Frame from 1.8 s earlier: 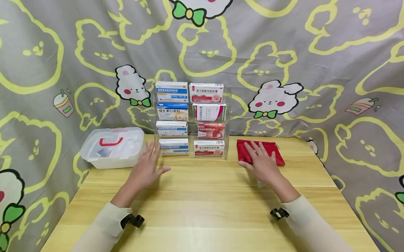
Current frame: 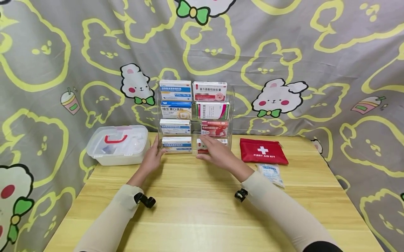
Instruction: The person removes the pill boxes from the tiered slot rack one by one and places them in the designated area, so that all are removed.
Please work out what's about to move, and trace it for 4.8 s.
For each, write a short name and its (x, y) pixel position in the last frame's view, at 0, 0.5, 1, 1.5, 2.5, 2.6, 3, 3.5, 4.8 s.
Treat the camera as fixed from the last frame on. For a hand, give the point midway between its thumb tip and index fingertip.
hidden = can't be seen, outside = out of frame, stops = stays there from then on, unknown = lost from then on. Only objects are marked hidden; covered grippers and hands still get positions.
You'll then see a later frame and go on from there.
right hand: (197, 146) (188, 142) (186, 139) (186, 139) (186, 141) (186, 141) (186, 141) (186, 140) (187, 136)

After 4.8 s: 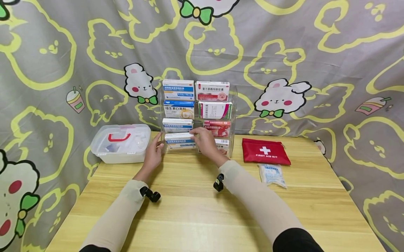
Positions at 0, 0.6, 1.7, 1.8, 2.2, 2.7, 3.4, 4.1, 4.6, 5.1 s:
blue and white pill box: (180, 141) (180, 137) (183, 144) (183, 146) (184, 153) (184, 161) (184, 162) (182, 164) stops
right hand: (189, 135) (189, 131) (194, 136) (194, 138) (195, 145) (195, 152) (197, 155) (195, 157) (193, 161) (190, 168)

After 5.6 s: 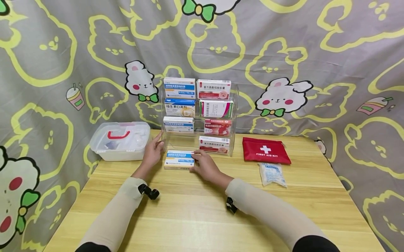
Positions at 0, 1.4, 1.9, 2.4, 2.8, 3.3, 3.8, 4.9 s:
red and white pill box: (214, 145) (214, 145) (214, 145) (214, 144) (214, 145) (212, 145) (212, 145) (213, 135)
right hand: (189, 162) (200, 155) (215, 147) (223, 142) (224, 142) (222, 141) (221, 141) (224, 131)

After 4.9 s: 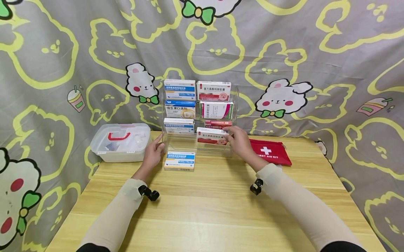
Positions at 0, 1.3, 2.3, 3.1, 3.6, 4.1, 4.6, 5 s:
red and white pill box: (213, 137) (211, 154) (212, 162) stops
right hand: (224, 132) (222, 148) (222, 154) (222, 157) (221, 160) (220, 169) (221, 167) (221, 165)

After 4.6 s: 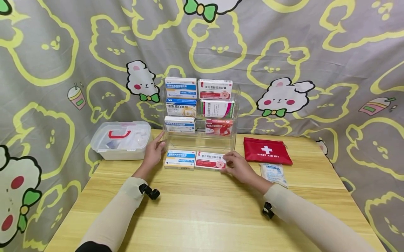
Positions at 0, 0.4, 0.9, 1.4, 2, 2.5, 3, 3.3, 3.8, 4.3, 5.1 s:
right hand: (222, 165) (222, 164) (222, 163) (221, 159) (221, 157) (212, 143) (197, 125) (191, 119) stops

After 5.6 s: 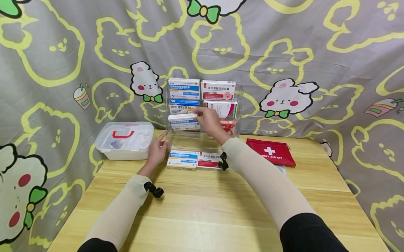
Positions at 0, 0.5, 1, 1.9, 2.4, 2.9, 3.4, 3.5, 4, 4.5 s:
blue and white pill box: (184, 122) (185, 119) (188, 118) (194, 134) (197, 149) (196, 173) (193, 180) (192, 181) stops
right hand: (192, 115) (193, 112) (197, 111) (205, 127) (209, 140) (206, 160) (204, 171) (204, 172) (203, 176) (201, 182)

